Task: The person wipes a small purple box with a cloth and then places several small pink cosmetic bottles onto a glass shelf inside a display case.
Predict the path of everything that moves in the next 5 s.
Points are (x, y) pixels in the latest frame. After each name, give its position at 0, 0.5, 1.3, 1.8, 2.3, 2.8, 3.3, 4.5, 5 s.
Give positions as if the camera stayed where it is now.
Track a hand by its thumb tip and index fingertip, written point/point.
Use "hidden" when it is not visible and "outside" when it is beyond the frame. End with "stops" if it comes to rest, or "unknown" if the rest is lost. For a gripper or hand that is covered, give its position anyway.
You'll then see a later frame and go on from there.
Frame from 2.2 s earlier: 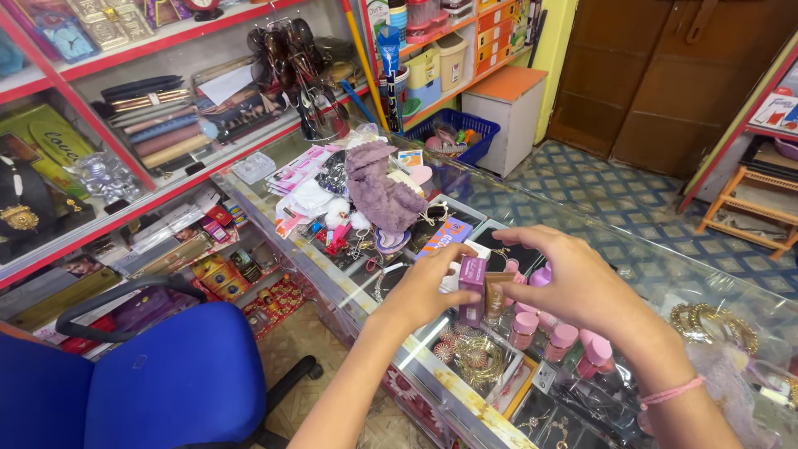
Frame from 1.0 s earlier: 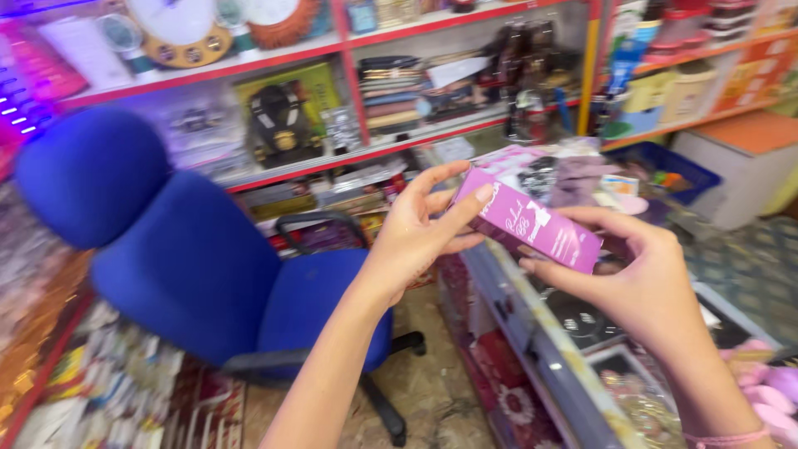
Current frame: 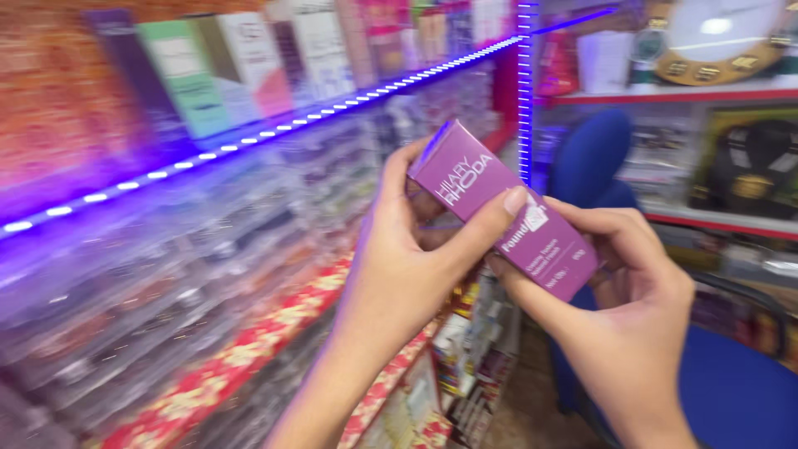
purple Hilary Rhoda foundation box: (501, 212) (156, 128) (65, 91) (102, 93) (99, 94) (87, 88) (87, 88) hidden hidden
left hand: (507, 202)/(456, 142) (163, 130)/(130, 105) (60, 78)/outside (104, 78)/(39, 51) (99, 78)/(30, 55) (52, 69)/outside (23, 75)/(31, 75) outside unknown
right hand: (505, 267)/(545, 209) (180, 189)/(211, 124) (154, 131)/(161, 119) (180, 123)/(175, 113) (178, 130)/(177, 122) (175, 126)/(167, 112) (178, 74)/(181, 75) unknown

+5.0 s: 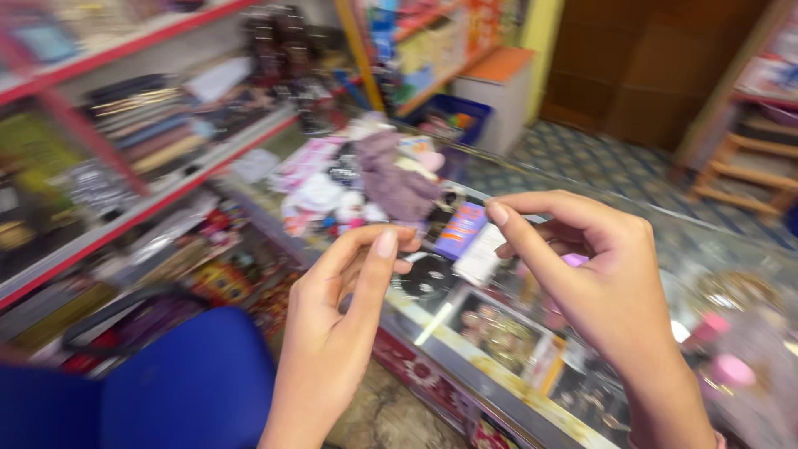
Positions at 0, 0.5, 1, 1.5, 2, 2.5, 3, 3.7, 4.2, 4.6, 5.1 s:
small peach-pink bottle with pink cap: hidden (597, 281) (575, 301) (572, 301) (569, 307) (574, 284) (443, 280) outside hidden hidden hidden
left hand: (388, 242)/(407, 237) (620, 283)/(610, 266) (583, 316)/(573, 285) (584, 312)/(564, 290) (581, 314)/(566, 292) (570, 280)/(560, 273) (417, 268)/(423, 262) outside unknown
right hand: (505, 224)/(494, 211) (701, 309)/(695, 282) (628, 334)/(627, 314) (621, 327)/(621, 307) (619, 323)/(618, 311) (594, 327)/(601, 286) (479, 315)/(468, 277) outside unknown

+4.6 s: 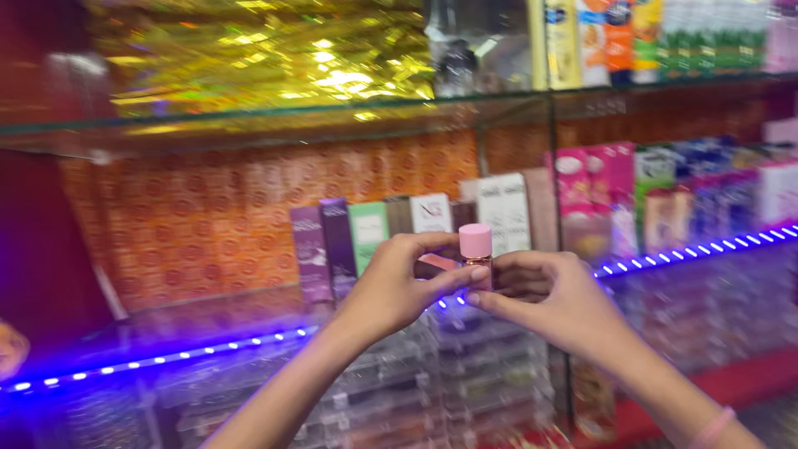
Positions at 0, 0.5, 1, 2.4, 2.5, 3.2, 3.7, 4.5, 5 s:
small peach-pink bottle with pink cap: (476, 256) (437, 247) (424, 252) (417, 254) (416, 253) (402, 260) stops
left hand: (482, 276)/(470, 250) (422, 276)/(416, 271) (409, 283)/(407, 271) (408, 285)/(405, 270) (406, 284)/(404, 270) (415, 246)/(413, 233) (615, 253)/(616, 231) unknown
right hand: (482, 301)/(481, 280) (432, 284)/(431, 270) (425, 284)/(426, 269) (424, 280)/(436, 268) (424, 279)/(434, 265) (445, 252)/(452, 245) (628, 260)/(617, 242) unknown

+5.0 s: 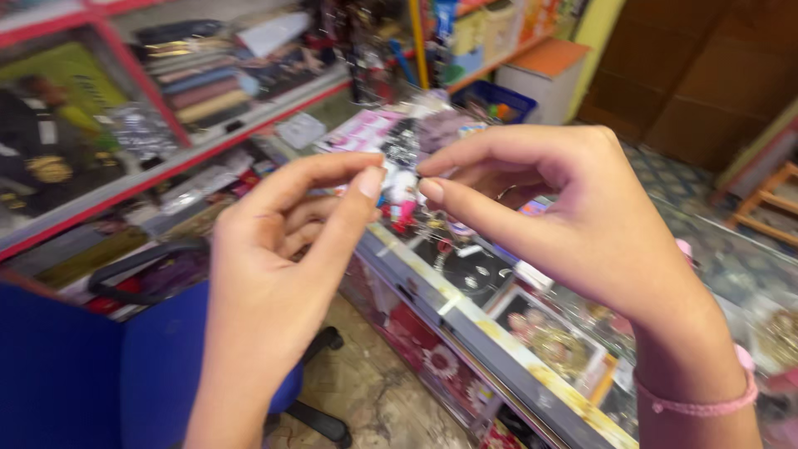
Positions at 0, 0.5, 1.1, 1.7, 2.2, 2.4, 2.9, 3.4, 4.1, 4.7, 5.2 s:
small peach-pink bottle with pink cap: hidden (679, 286) (657, 295) (679, 290) (471, 275) (307, 311) hidden hidden hidden hidden hidden
left hand: (369, 190)/(373, 165) (637, 250)/(635, 236) (653, 284)/(650, 271) (621, 281)/(615, 272) (466, 318)/(465, 279) (310, 366)/(314, 313) unknown
right hand: (442, 194)/(430, 174) (685, 262)/(675, 239) (638, 310)/(650, 285) (680, 291)/(677, 271) (493, 261)/(472, 227) (341, 285)/(329, 249) outside unknown

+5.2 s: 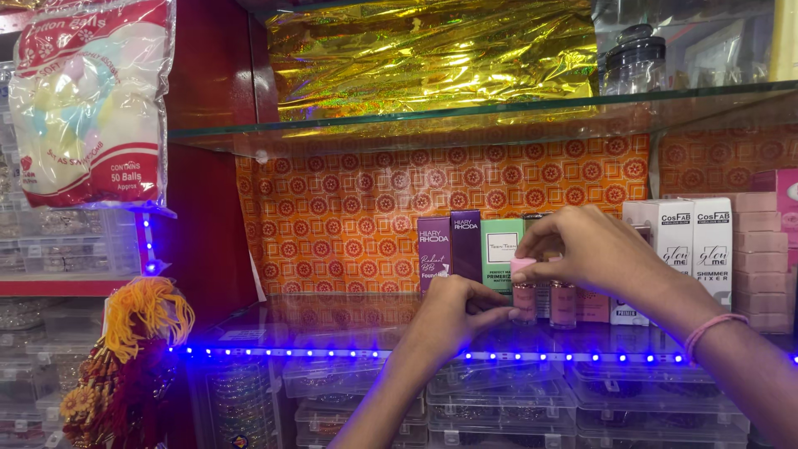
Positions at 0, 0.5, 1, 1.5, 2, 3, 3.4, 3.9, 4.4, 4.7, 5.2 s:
left hand: (515, 317)/(512, 304) (513, 315)/(509, 304) (511, 315)/(509, 306) (509, 293)/(504, 288) (513, 299)/(493, 283) (531, 331)/(512, 316) (530, 329)/(512, 316) (520, 299)/(503, 293) outside unknown
right hand: (515, 276)/(522, 255) (522, 273)/(527, 260) (532, 277)/(533, 250) (568, 283)/(573, 263) (578, 316)/(595, 278) (571, 324)/(571, 319) (565, 325)/(568, 322) (583, 320)/(586, 300) outside unknown

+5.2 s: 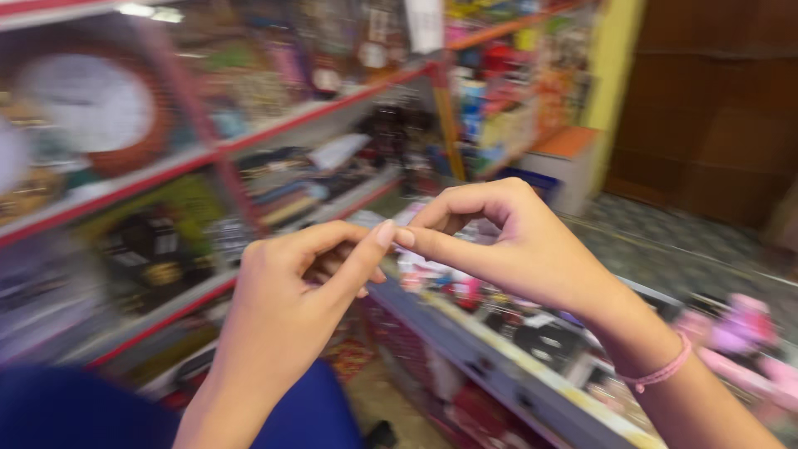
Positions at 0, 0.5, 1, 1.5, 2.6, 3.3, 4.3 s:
small light pink bottle with pink cap: hidden outside outside outside (738, 285) outside hidden
small dark pink bottle with pink cap: hidden outside outside outside outside (303, 368) hidden
left hand: (387, 238)/(385, 253) outside/(790, 290) outside outside (755, 298)/(738, 299) outside/(170, 443) unknown
right hand: (414, 243)/(410, 251) outside outside outside (791, 307)/(776, 276) (306, 380)/(277, 345) unknown

